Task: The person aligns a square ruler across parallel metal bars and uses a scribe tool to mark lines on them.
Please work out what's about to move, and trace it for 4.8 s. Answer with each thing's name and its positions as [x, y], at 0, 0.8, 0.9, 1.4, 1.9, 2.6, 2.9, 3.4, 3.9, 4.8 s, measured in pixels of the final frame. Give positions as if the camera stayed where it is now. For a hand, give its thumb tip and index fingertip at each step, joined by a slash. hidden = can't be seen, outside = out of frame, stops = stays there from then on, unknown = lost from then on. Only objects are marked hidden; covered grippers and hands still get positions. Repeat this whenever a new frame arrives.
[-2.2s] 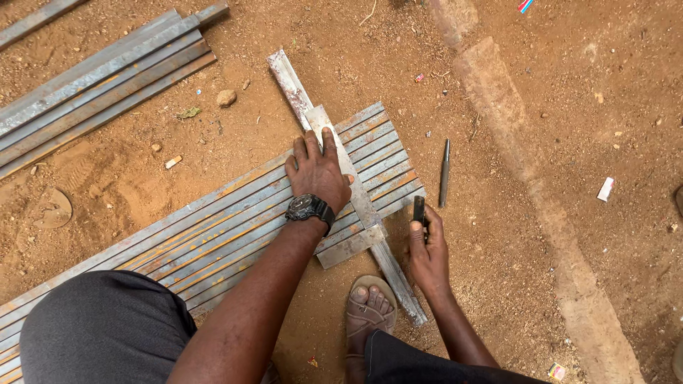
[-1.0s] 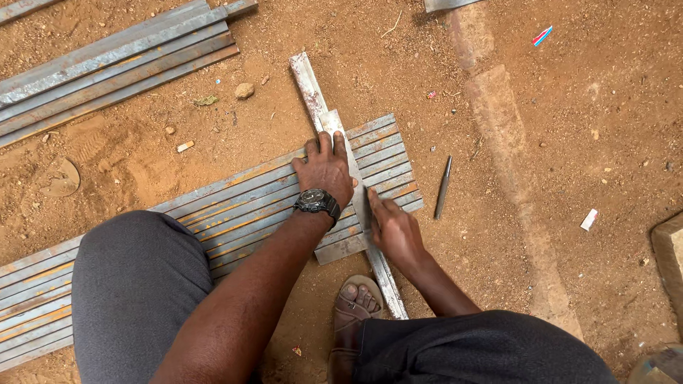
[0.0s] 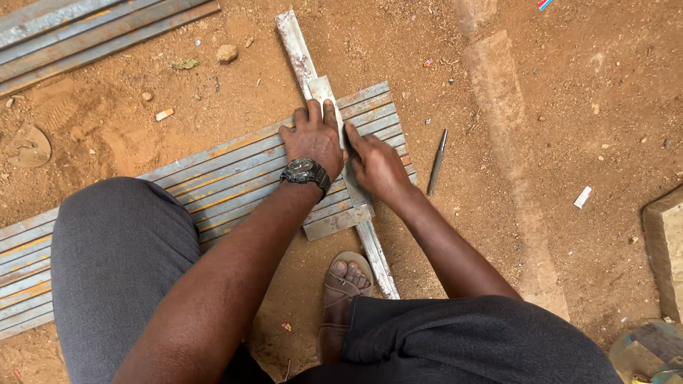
steel try square: [348, 169] [350, 167] [349, 165] [359, 170] [368, 168] [366, 163] [367, 162] [369, 163] [378, 159] [378, 160]
dark flat scribe blade: [349, 144] [352, 125] [348, 123] [396, 221] [406, 216] [397, 208] [398, 210] [404, 208] [412, 208] [410, 209]
left hand: [343, 158]/[324, 104] [344, 153]/[326, 102] [342, 149]/[327, 102] [354, 157]/[336, 103] [363, 157]/[348, 99] [359, 154]/[342, 96] [361, 153]/[342, 92] [366, 151]/[345, 87] [373, 152]/[351, 86] [374, 152]/[353, 85]
right hand: [357, 156]/[350, 121] [354, 140]/[354, 106] [350, 136]/[345, 101] [398, 222]/[399, 188] [384, 217]/[390, 212] [381, 208]/[385, 208] [379, 213]/[381, 215] [387, 205]/[386, 213] [399, 203]/[398, 213] [397, 203]/[396, 212]

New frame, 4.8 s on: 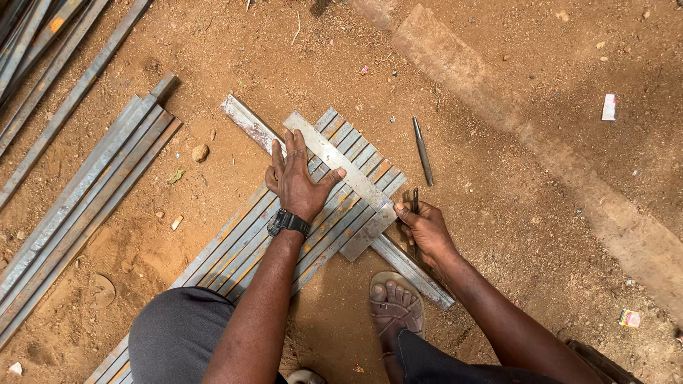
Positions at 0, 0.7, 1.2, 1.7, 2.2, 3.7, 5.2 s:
dark flat scribe blade: [413, 207] [414, 207] [414, 207] [416, 207] [415, 207] [335, 142] [351, 147]
left hand: [346, 175]/[296, 132] [347, 176]/[298, 133] [347, 176]/[300, 134] [348, 175]/[301, 133] [344, 173]/[302, 135] [357, 186]/[304, 141] [363, 186]/[312, 139]
right hand: [397, 207]/[401, 217] [396, 208]/[403, 220] [397, 208]/[403, 218] [399, 209]/[403, 218] [398, 208]/[402, 216] [339, 149]/[330, 131] [353, 152]/[345, 141]

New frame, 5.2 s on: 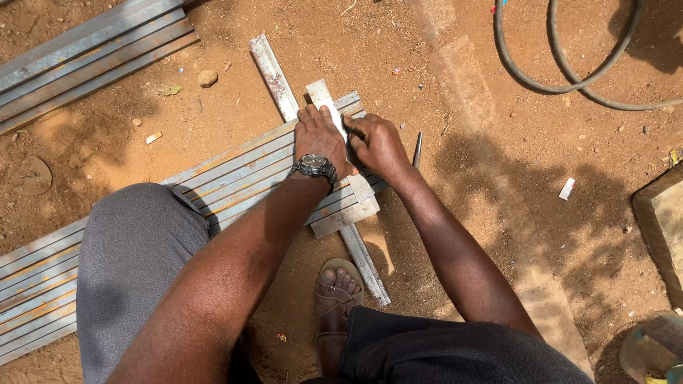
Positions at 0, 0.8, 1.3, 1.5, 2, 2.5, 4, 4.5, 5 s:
steel try square: [350, 162] [356, 153] [355, 156] [357, 160] [362, 157] [365, 157] hidden [225, 246] [237, 222]
dark flat scribe blade: [351, 132] [389, 197] [357, 122] [355, 122] [389, 197] [413, 204] hidden [272, 309] [281, 291]
left hand: [351, 172]/[321, 108] [361, 167]/[326, 104] [357, 167]/[325, 104] [358, 168]/[326, 104] [364, 170]/[331, 107] [367, 168]/[335, 106] unknown
right hand: [351, 138]/[348, 125] [402, 207]/[385, 187] [353, 127]/[353, 109] [354, 130]/[351, 115] [391, 205]/[384, 184] [412, 199]/[418, 182] outside [253, 293]/[254, 287] [268, 272]/[269, 269]

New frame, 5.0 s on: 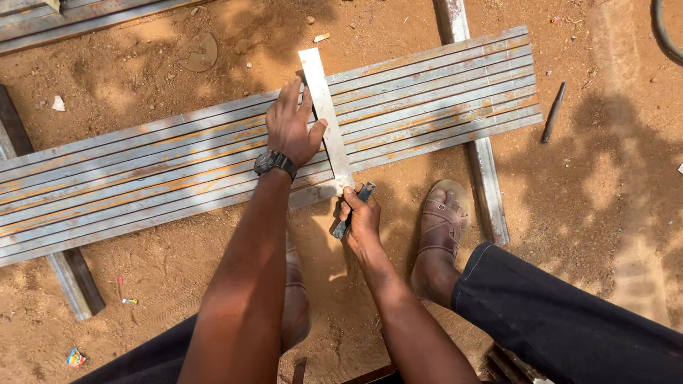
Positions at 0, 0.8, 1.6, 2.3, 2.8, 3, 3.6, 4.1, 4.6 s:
left hand: [321, 124]/[306, 90] [328, 137]/[311, 96] stops

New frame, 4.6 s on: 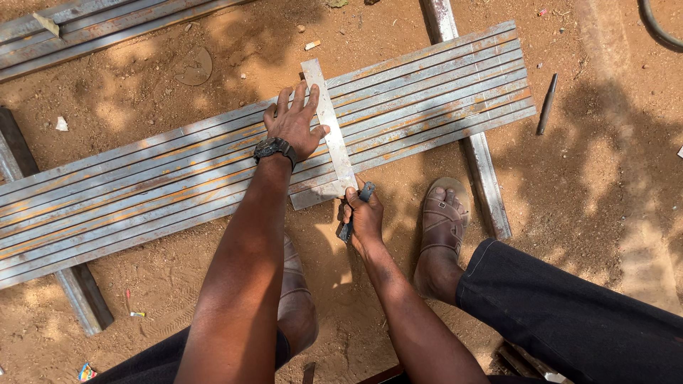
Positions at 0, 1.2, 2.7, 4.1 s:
dark flat scribe blade: [356, 209] [354, 213] [372, 141] [358, 144]
left hand: [327, 131]/[314, 88] [334, 160]/[313, 88] [331, 159]/[310, 86] [330, 155]/[305, 84]
right hand: [348, 190]/[351, 176] [347, 192]/[347, 182] [369, 136]/[371, 129] [347, 139]/[348, 125]

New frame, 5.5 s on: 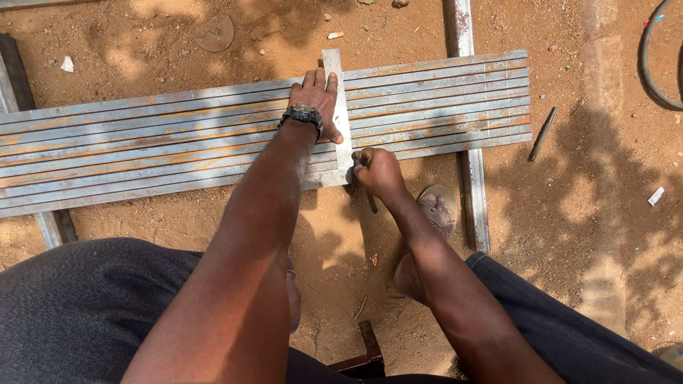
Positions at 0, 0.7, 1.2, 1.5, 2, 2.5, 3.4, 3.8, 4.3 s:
dark flat scribe blade: [363, 179] [352, 96] [357, 164] [359, 168] [364, 163] [360, 145] [355, 133] [359, 148] [385, 173]
right hand: [357, 167]/[358, 160] [347, 92]/[349, 77] [355, 157]/[357, 142] [356, 168]/[358, 155] [364, 152]/[373, 138] [355, 145]/[357, 133] [353, 121]/[352, 108] [354, 151]/[356, 133] [388, 158]/[394, 154]

